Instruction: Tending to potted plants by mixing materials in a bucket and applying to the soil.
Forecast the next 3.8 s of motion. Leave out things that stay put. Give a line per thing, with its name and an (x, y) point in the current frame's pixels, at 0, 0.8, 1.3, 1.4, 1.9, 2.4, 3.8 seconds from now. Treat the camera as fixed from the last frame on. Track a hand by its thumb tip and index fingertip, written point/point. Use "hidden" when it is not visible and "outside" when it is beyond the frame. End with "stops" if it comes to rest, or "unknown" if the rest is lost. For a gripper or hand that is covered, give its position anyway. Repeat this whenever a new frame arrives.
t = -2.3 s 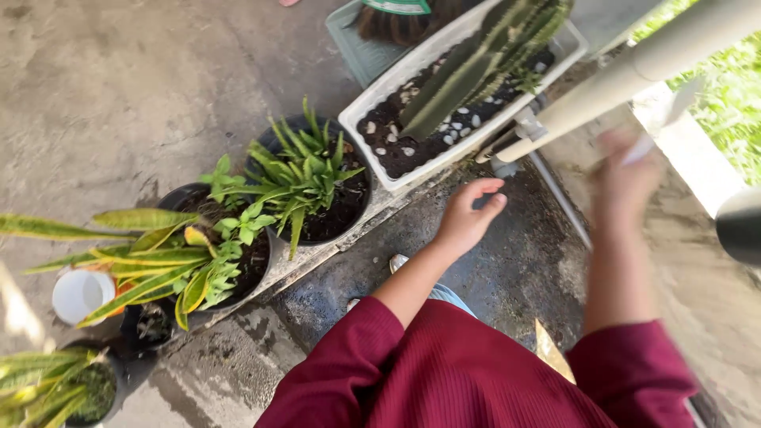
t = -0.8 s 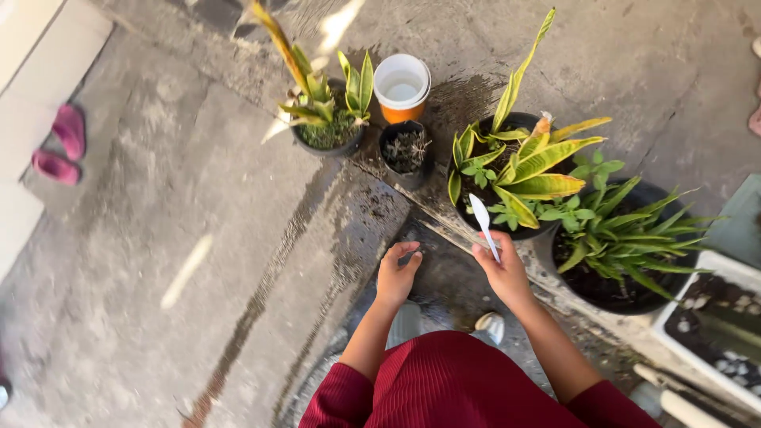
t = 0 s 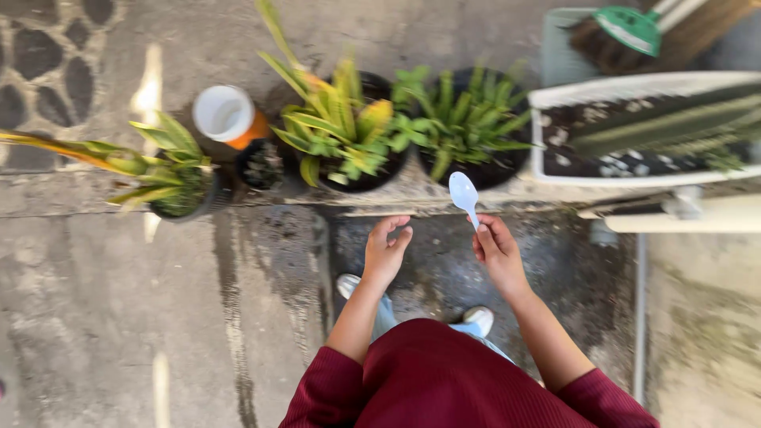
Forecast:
white plastic spoon: (466, 199) (638, 189) (727, 159) outside (724, 150) (722, 163) (721, 144)
small green seedling: (721, 158) (721, 158) (721, 158) (721, 158) (721, 158) (666, 149) (673, 154)
left hand: (410, 229)/(406, 219) (574, 206)/(568, 195) (631, 158)/(623, 149) (631, 157)/(623, 150) (656, 156)/(646, 156) (669, 154)/(664, 154) (690, 157)/(682, 154)
right hand: (480, 228)/(471, 222) (656, 217)/(642, 211) (739, 191)/(733, 177) outside (716, 176)/(723, 163) (706, 179)/(714, 170) (712, 158)/(718, 151)

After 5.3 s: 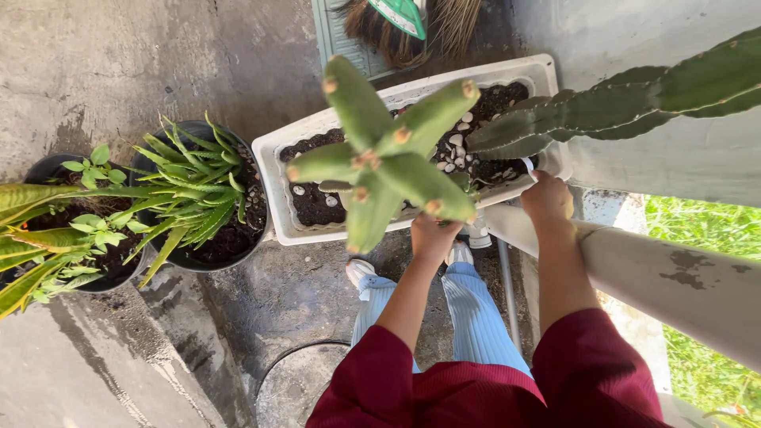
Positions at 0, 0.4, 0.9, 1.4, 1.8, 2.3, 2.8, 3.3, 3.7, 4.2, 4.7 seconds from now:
white plastic spoon: (529, 166) (480, 206) (359, 299) (157, 413) (52, 410) (45, 382) outside (5, 300) (37, 261) (95, 259) (107, 259)
small green seedling: (471, 194) (398, 281) outside outside outside outside outside outside outside outside outside
left hand: (461, 219)/(449, 213) (406, 266)/(402, 262) (291, 387)/(282, 384) outside outside outside outside outside (18, 327)/(19, 327) (38, 326)/(33, 323) (49, 314)/(41, 310)
right hand: (537, 194)/(534, 170) (490, 241)/(485, 218) (362, 309)/(360, 297) (166, 415)/(152, 407) outside/(78, 422) (69, 403)/(63, 393) outside (24, 323)/(23, 317) (56, 292)/(54, 275) (97, 258)/(99, 252) (106, 255)/(114, 253)

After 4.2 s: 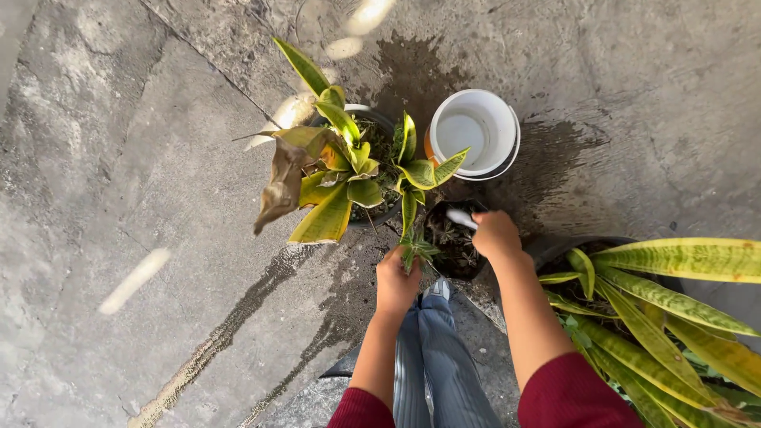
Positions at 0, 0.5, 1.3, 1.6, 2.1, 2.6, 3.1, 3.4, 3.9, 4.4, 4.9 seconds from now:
white plastic spoon: (464, 219) (453, 216) (453, 217) (462, 215) (467, 212) (463, 236) (498, 323) (492, 402) outside outside outside
small green seedling: (417, 248) (424, 233) (448, 196) (452, 199) (448, 195) (457, 171) stops
left hand: (416, 258)/(416, 250) (423, 248)/(424, 238) (428, 220)/(431, 204) (430, 220)/(428, 205) (434, 215)/(431, 206) (426, 219)/(420, 196) (455, 293)/(454, 272) (494, 370)/(492, 342) outside outside outside
right hand: (481, 234)/(474, 220) (466, 221)/(470, 225) (471, 230)/(464, 226) (473, 224)/(466, 218) (478, 223)/(473, 218) (474, 263)/(476, 250) (504, 360)/(496, 350) outside/(508, 425) outside outside outside

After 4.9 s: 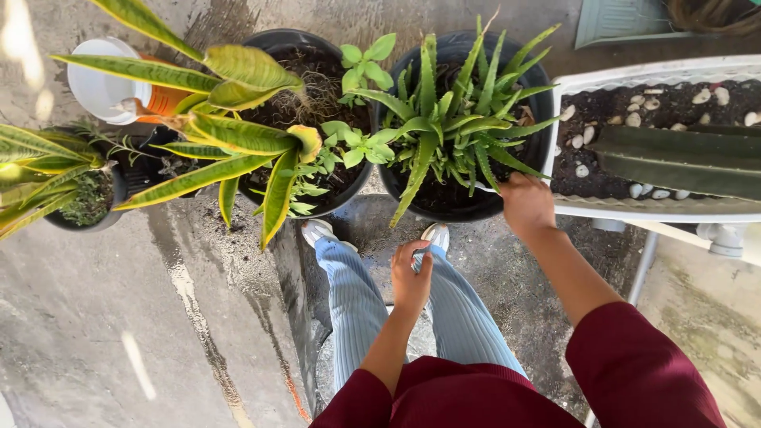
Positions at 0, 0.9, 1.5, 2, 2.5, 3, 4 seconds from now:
white plastic spoon: (485, 187) (493, 191) (482, 198) (478, 204) (488, 202) (502, 218) (184, 198)
left hand: (429, 255)/(426, 244) (426, 254)/(424, 245) (441, 247)/(438, 237) (442, 244)/(439, 235) (439, 243)/(437, 233) (415, 251)/(413, 239) (193, 201)/(196, 191)
right hand: (507, 193)/(503, 195) (513, 190)/(510, 192) (507, 196)/(498, 198) (498, 200)/(491, 204) (503, 202)/(496, 199) (523, 223)/(517, 214) (192, 199)/(195, 190)

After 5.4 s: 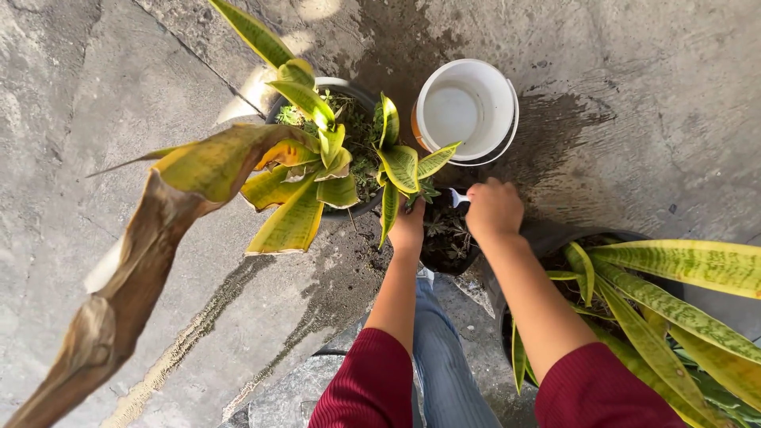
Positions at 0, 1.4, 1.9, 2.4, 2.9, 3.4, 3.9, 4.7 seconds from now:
white plastic spoon: (460, 197) (446, 187) hidden hidden hidden (459, 188) (465, 189) (511, 187)
small green seedling: (424, 191) (424, 197) (427, 195) (433, 199) (437, 203) (441, 219) (440, 213) (446, 182)
left hand: (422, 198)/(415, 189) (422, 197)/(415, 192) (424, 198)/(418, 195) (427, 202)/(420, 197) (426, 208)/(422, 198) (422, 215)/(425, 203) (417, 218)/(427, 200) (432, 224)/(417, 199)
right hand: (475, 199)/(468, 197) (466, 192)/(466, 194) (458, 198)/(460, 199) (463, 197)/(463, 199) (462, 201)/(466, 207) (473, 195)/(472, 198) (486, 201)/(476, 197) (531, 197)/(536, 185)

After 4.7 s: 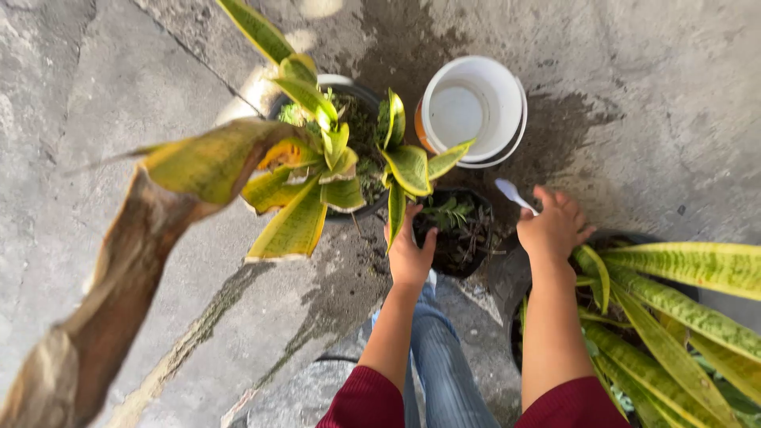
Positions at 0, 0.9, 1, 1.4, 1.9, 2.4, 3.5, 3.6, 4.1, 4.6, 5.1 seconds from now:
left hand: (433, 233)/(418, 206) (435, 242)/(428, 220) (435, 241)/(430, 215) (434, 239)/(417, 215) (443, 254)/(441, 243) (431, 255)/(423, 240) (433, 250)/(434, 241) (446, 254)/(444, 245) (432, 263)/(434, 253) (417, 236)/(418, 227) (421, 246)/(421, 238)
right hand: (535, 205)/(540, 192) (429, 206)/(433, 219) (432, 194)/(432, 203) (443, 131)/(446, 149) (444, 134)/(442, 142) (430, 211)/(444, 233) (448, 255)/(462, 264) (453, 258)/(466, 259) (457, 126)/(453, 135) (417, 205)/(412, 213) (458, 116)/(450, 127)

